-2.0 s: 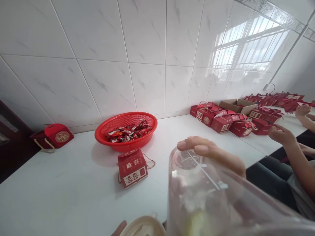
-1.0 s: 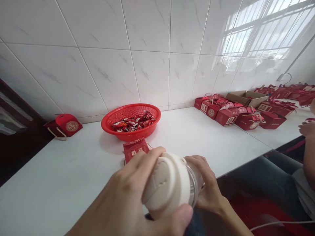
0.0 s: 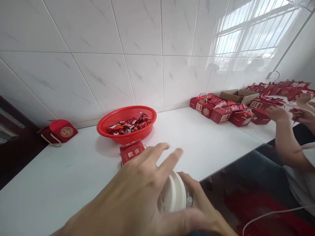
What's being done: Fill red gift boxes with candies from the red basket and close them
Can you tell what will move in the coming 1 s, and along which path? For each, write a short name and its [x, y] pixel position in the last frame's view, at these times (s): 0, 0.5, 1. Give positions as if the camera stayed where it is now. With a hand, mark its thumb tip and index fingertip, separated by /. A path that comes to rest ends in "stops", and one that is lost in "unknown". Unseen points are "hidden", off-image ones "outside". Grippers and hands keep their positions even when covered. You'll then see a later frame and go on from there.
clear plastic water bottle: [188, 195] [192, 205] hidden
cream bottle lid with strainer: [173, 193] [176, 205] [181, 189]
left hand: [191, 212]/[181, 163] [174, 231]/[202, 182] [185, 211]/[178, 174]
right hand: [170, 227]/[170, 179] [173, 231]/[169, 182] [174, 230]/[171, 187]

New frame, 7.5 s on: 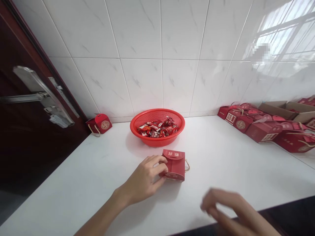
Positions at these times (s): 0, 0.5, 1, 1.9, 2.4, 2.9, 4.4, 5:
red gift box with rope handles: [174, 165] [165, 160] [167, 162] [160, 166] [159, 166] [161, 168] [159, 166] [159, 166]
left hand: [163, 174]/[165, 178] [156, 165]/[160, 172] [164, 172]/[160, 176] [151, 156]/[153, 162] [158, 184]/[152, 145] [164, 186]/[154, 148] [156, 137]/[167, 132] [164, 124]/[160, 127]
right hand: [207, 203]/[200, 207] [164, 153]/[157, 149] [162, 155]/[153, 152] [171, 156]/[156, 148] [174, 158]/[160, 147] [175, 146]/[167, 140] [173, 116]/[173, 114] [171, 117]/[171, 116]

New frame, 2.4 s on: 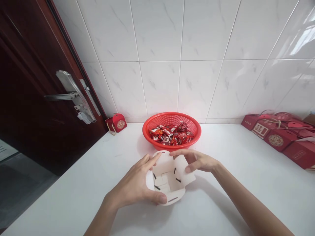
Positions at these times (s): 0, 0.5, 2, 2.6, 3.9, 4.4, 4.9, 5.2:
left hand: [166, 201]/[163, 152] [172, 205]/[165, 156] [168, 142]/[180, 138] [177, 129]/[173, 132] [176, 126]/[178, 126] [177, 121]/[178, 121] [172, 120]/[175, 120] [171, 119]/[175, 119]
right hand: [187, 173]/[172, 157] [189, 159]/[179, 150] [188, 122]/[188, 120] [186, 123]/[185, 122] [184, 120]/[184, 120] [183, 121]/[183, 124] [186, 118]/[187, 119] [182, 122]/[184, 122]

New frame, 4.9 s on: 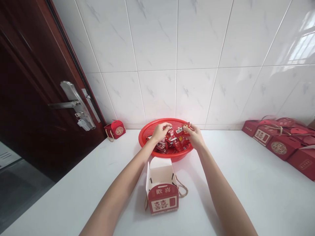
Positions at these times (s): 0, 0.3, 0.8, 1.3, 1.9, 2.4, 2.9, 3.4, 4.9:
red gift box with rope handles: [162, 189] [162, 189] [162, 189] [162, 189] [162, 189] [162, 189] [162, 189] [162, 189] [166, 201]
handful of red wrapped candies: [186, 128] [184, 130] [182, 132] [180, 128] [180, 128] [180, 129] [180, 131] [175, 147] [154, 164]
left hand: [169, 127]/[172, 127] [168, 126]/[172, 125] [176, 128]/[174, 124] [168, 135]/[166, 136] [173, 139]/[172, 139] [174, 135]/[172, 136] [164, 125]/[164, 126] [159, 147]/[162, 147] [151, 173]/[158, 171]
right hand: [182, 125]/[183, 126] [178, 130]/[181, 129] [176, 133]/[177, 130] [179, 129]/[181, 128] [179, 129]/[181, 128] [179, 129]/[181, 128] [177, 133]/[177, 130] [178, 151]/[176, 149] [152, 167]/[155, 170]

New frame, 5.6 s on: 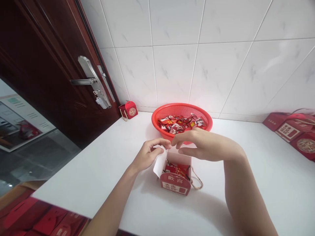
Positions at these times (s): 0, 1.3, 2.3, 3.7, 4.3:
red gift box with rope handles: [175, 174] [181, 170] [191, 165] [188, 164] [191, 167]
left hand: [163, 149]/[171, 146] [179, 160]/[178, 152] [188, 163]/[189, 163] [182, 155]/[183, 156] [182, 156]/[185, 155]
right hand: [182, 149]/[172, 152] [185, 157]/[181, 160] [203, 148]/[204, 151] [202, 162]/[204, 164] [190, 160]/[192, 161]

